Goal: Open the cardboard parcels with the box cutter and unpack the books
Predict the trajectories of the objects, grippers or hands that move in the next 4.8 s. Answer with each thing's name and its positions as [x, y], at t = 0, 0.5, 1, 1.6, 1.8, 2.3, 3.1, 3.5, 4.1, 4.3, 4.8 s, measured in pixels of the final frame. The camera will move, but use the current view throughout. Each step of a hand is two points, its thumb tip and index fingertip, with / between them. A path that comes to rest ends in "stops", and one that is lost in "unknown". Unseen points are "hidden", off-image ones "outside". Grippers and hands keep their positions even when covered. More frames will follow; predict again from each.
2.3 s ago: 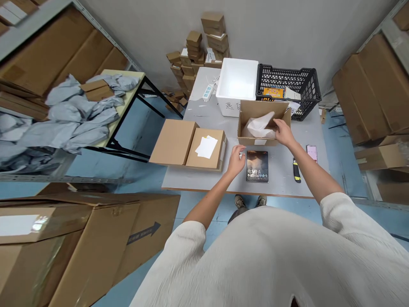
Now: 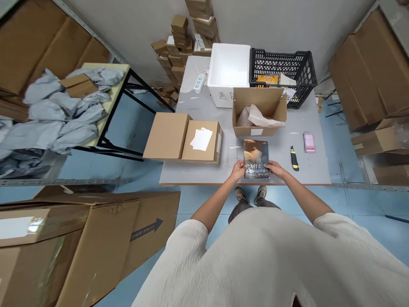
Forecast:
dark-covered book: [256, 159] [265, 141] [247, 138] [251, 147] [253, 144] [253, 132] [245, 141] [250, 138] [238, 101] [229, 85] [222, 78]
left hand: [249, 165]/[246, 165] [249, 153]/[245, 144] [253, 143]/[250, 139] [238, 145]/[241, 141] [239, 142]/[241, 138] [256, 145]/[251, 134] [234, 142]/[233, 137] [238, 141]/[237, 135] [230, 120]/[225, 114] [223, 103]/[218, 98] [219, 87]/[216, 88]
right hand: [262, 165]/[265, 165] [276, 149]/[277, 145] [252, 159]/[250, 150] [266, 147]/[266, 144] [267, 146]/[270, 142] [260, 141]/[264, 136] [260, 149]/[261, 141] [264, 146]/[265, 145] [253, 112]/[253, 111] [245, 101]/[245, 92] [236, 85]/[236, 83]

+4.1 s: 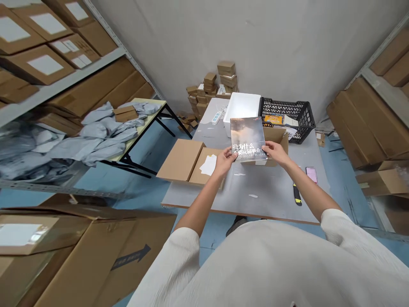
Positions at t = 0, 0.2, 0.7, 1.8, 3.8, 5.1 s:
white foam wrapping sheet: [269, 153] [269, 153] [269, 153] [269, 153] [260, 144] [158, 142]
dark-covered book: [248, 139] [244, 128] [241, 123] stops
open cardboard box: [272, 145] [272, 145] [272, 145] [272, 145] [264, 138] [148, 138]
left hand: [239, 153]/[236, 147] [236, 138]/[232, 134] [233, 125]/[231, 125] [241, 133]/[242, 130] [236, 145]/[236, 142] [146, 154]/[135, 145]
right hand: [259, 148]/[259, 146] [254, 138]/[254, 130] [247, 124]/[248, 122] [258, 129]/[256, 127] [291, 145]/[288, 143] [188, 132]/[195, 127]

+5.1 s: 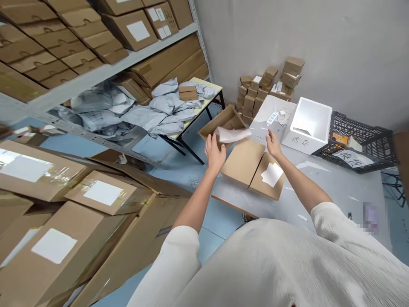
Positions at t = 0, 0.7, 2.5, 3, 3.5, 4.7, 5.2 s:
open cardboard box: [225, 129] [225, 147] stops
small taped parcel with white labels: [269, 177] [271, 175] [313, 189] [318, 185] [316, 188] [318, 185] [312, 193]
left hand: [224, 145]/[215, 133] [267, 185]/[271, 169] [295, 186]/[292, 173] [304, 178]/[297, 162] [299, 173]/[294, 171] [301, 169]/[294, 164] [295, 174]/[291, 174]
right hand: [266, 133]/[267, 128] [280, 166]/[278, 158] [329, 193]/[327, 188] [334, 186]/[333, 184] unknown

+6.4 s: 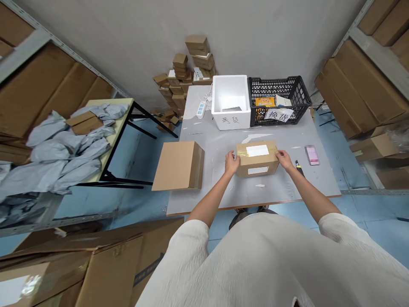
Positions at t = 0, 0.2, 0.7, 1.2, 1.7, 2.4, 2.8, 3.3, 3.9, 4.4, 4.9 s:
small taped parcel with white labels: [258, 159] [258, 159] [257, 159] [241, 154] [234, 156] [263, 151] [249, 150] [244, 152] [253, 157] stops
left hand: [238, 156]/[235, 150] [244, 159]/[243, 151] [255, 160]/[255, 153] [251, 147]/[252, 143] [222, 149]/[225, 144] [255, 152]/[258, 145] [250, 146]/[247, 139] [230, 150]/[230, 143] [236, 161]/[237, 155] [247, 162]/[249, 155] [249, 162]/[250, 156]
right hand: [276, 152]/[276, 151] [275, 155]/[275, 153] [273, 155]/[271, 153] [256, 143]/[252, 142] [247, 153]/[248, 145] [273, 150]/[276, 138] [262, 148]/[262, 142] [261, 156]/[263, 149] [268, 160]/[270, 151] [284, 162]/[285, 161] [296, 175]/[299, 171]

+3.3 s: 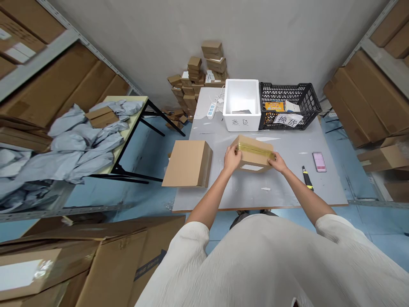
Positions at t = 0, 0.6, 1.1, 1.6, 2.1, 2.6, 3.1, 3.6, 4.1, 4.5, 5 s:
small taped parcel with white labels: [252, 154] [260, 160] stops
black and yellow box cutter: [307, 178] [307, 178] [307, 178] [311, 172] [312, 167] [287, 146] [250, 157] [242, 158] [243, 159] [250, 156] [255, 156]
left hand: [239, 151]/[239, 144] [244, 162]/[245, 157] [255, 164]/[257, 158] [257, 164]/[258, 159] [256, 164]/[257, 160] [249, 165]/[252, 163] stops
right hand: [268, 160]/[270, 152] [276, 163]/[278, 155] [291, 167]/[291, 166] [302, 181]/[305, 177] [300, 172]/[300, 168] [281, 151]/[279, 150] [262, 157]/[260, 156] [256, 158]/[257, 157] [258, 157]/[258, 157] [263, 156]/[262, 157] [263, 157]/[262, 158]

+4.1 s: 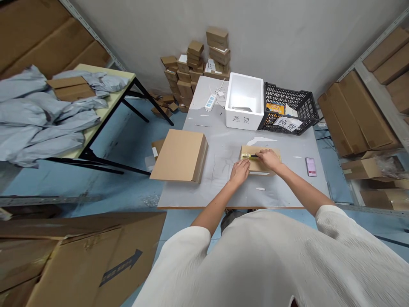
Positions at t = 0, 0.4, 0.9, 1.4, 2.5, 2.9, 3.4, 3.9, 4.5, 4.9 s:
black and yellow box cutter: [255, 157] [260, 156] [259, 157] [261, 155] [264, 156] [272, 156] [272, 156] [280, 157] [287, 159] [297, 158]
left hand: [248, 167]/[253, 164] [247, 167]/[252, 164] [247, 167]/[251, 164] [247, 168]/[251, 164] [246, 168]/[251, 163] [245, 168]/[250, 163] [260, 168]/[259, 160] [258, 172]/[256, 161] stops
right hand: [258, 157]/[257, 157] [264, 157]/[262, 158] [263, 158]/[262, 159] [265, 157]/[262, 158] [267, 158]/[265, 159] [276, 158]/[272, 159] [275, 158]/[272, 159] [283, 158]/[279, 160] [289, 160]/[286, 161] [297, 159]/[294, 160]

